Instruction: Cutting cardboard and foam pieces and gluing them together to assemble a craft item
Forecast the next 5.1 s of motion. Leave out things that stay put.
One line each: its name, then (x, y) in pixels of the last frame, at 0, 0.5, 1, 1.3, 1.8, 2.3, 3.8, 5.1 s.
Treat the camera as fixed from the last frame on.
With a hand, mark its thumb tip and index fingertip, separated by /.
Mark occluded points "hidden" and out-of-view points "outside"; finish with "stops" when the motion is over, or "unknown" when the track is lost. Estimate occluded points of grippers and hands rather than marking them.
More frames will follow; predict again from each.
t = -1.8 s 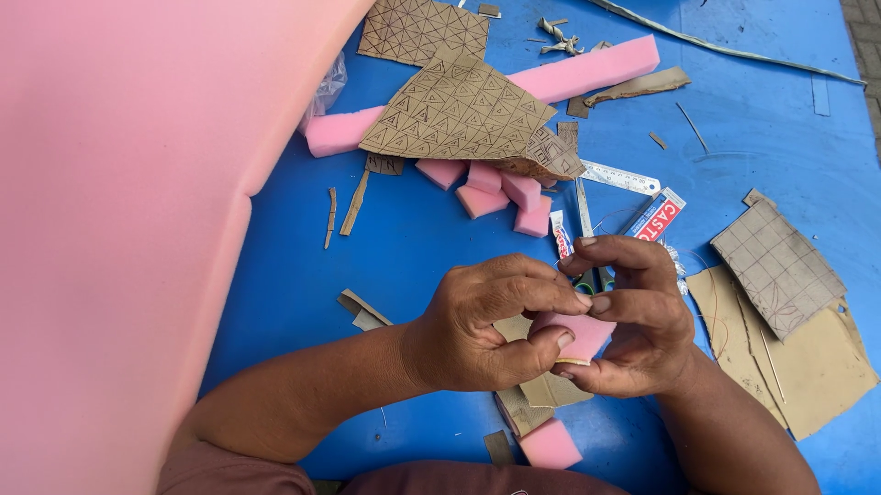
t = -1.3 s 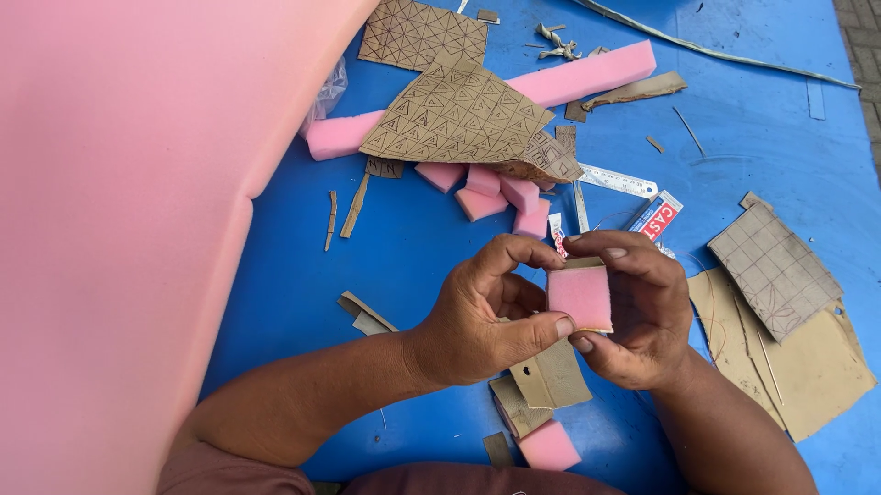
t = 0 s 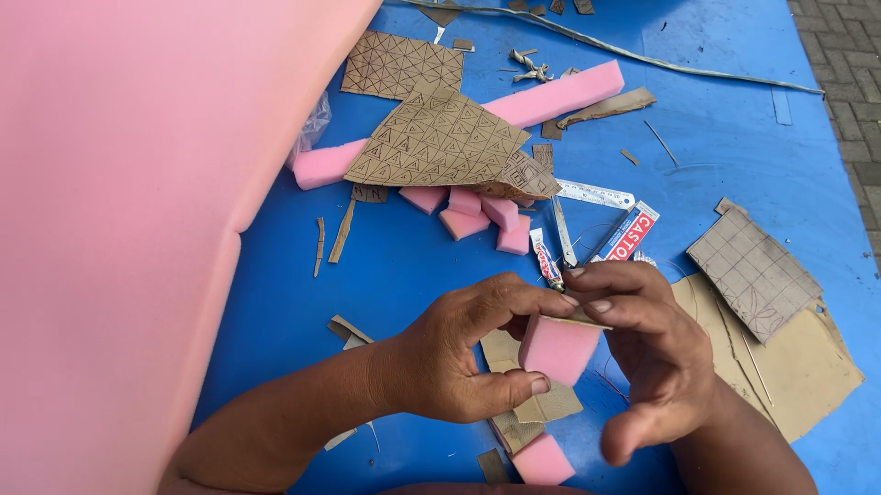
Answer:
small pink foam block with cardboard backing: (560, 348) (566, 361) (560, 353) (556, 341) (546, 325) (548, 297) (536, 263) (502, 249)
left hand: (548, 383)/(567, 305) (546, 392)/(565, 325) (540, 389)/(558, 309) (531, 346)/(574, 324) (542, 331)/(535, 309) (536, 326)/(542, 284) (534, 289)/(528, 258) (494, 246)/(495, 236)
right hand: (616, 456)/(602, 310) (564, 395)/(620, 337) (560, 394)/(590, 312) (596, 336)/(588, 322) (560, 336)/(572, 326) (560, 329)/(565, 269) (563, 262)/(557, 236) (509, 251)/(508, 229)

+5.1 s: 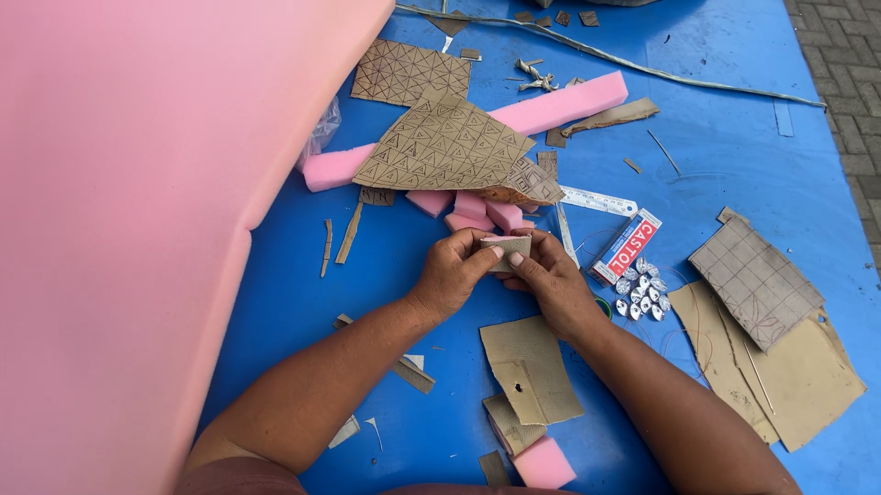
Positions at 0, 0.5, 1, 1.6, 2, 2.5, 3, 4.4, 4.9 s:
small pink foam block with cardboard backing: (507, 252) (507, 250) (508, 248) (508, 246) (506, 244) (518, 248) (514, 257) (498, 264) (507, 270)
squeezed glue tube: hidden hidden hidden hidden hidden hidden hidden (569, 228) (569, 246)
left hand: (499, 248)/(500, 239) (500, 249)/(504, 242) (500, 247)/(503, 238) (502, 243)/(501, 235) (501, 248)/(497, 231) (503, 259)/(510, 235) (512, 255)/(509, 228) (499, 268)/(509, 246) (510, 278)/(520, 244)
right hand: (514, 253)/(513, 232) (501, 258)/(504, 234) (504, 259)/(508, 230) (519, 249)/(528, 240) (519, 248)/(526, 235) (537, 249)/(540, 226) (529, 268)/(547, 237) (577, 232)/(569, 229) (534, 259)/(544, 251)

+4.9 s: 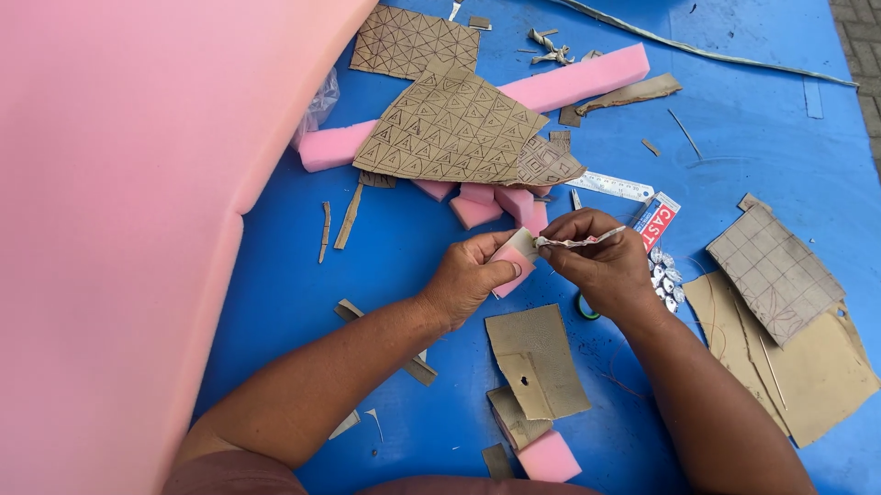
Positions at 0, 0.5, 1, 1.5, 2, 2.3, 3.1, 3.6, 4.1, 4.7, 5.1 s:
squeezed glue tube: (584, 241) (581, 245) (583, 255) (582, 259) (574, 265) (574, 257) (574, 256) (579, 249) hidden hidden hidden
left hand: (516, 269)/(527, 233) (519, 271)/(530, 233) (520, 276)/(533, 239) (515, 269)/(527, 231) (519, 271)/(532, 232) (519, 275)/(531, 236) (520, 276)/(532, 237) (512, 267)/(523, 232) (520, 266)/(524, 225) (505, 255)/(512, 223) (500, 230)/(510, 220)
right hand: (543, 250)/(554, 242) (540, 247)/(560, 245) (544, 244)/(566, 250) (548, 246)/(565, 251) (543, 258)/(558, 259) (543, 249)/(556, 250) (542, 245)/(556, 249) (565, 275)/(567, 245) (544, 254)/(536, 228) (548, 258)/(515, 240) (539, 265)/(517, 230)

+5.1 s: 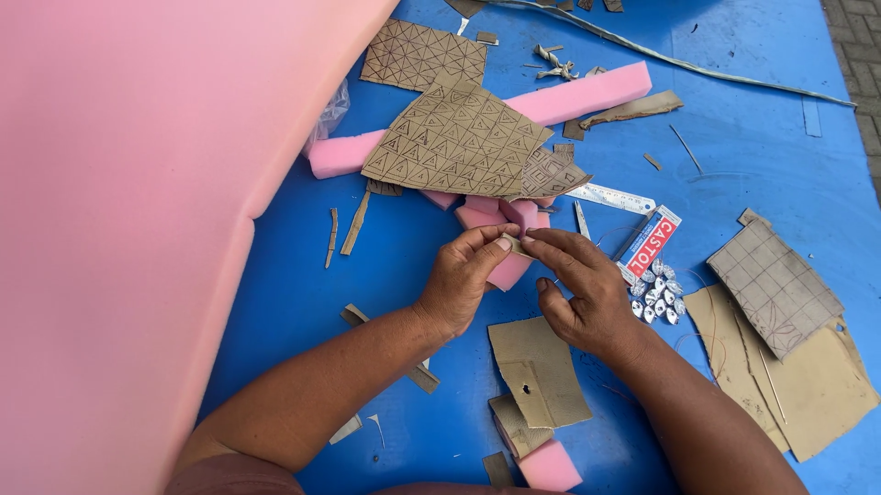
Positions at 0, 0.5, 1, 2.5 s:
small pink foam block with cardboard backing: (511, 263) (525, 260) (538, 266) (523, 266)
left hand: (505, 238)/(515, 227) (522, 267)/(524, 205) (524, 265)/(545, 214) (519, 258)/(512, 206)
right hand: (544, 272)/(523, 237) (552, 304)/(529, 219) (551, 283)/(544, 222) (528, 288)/(527, 243)

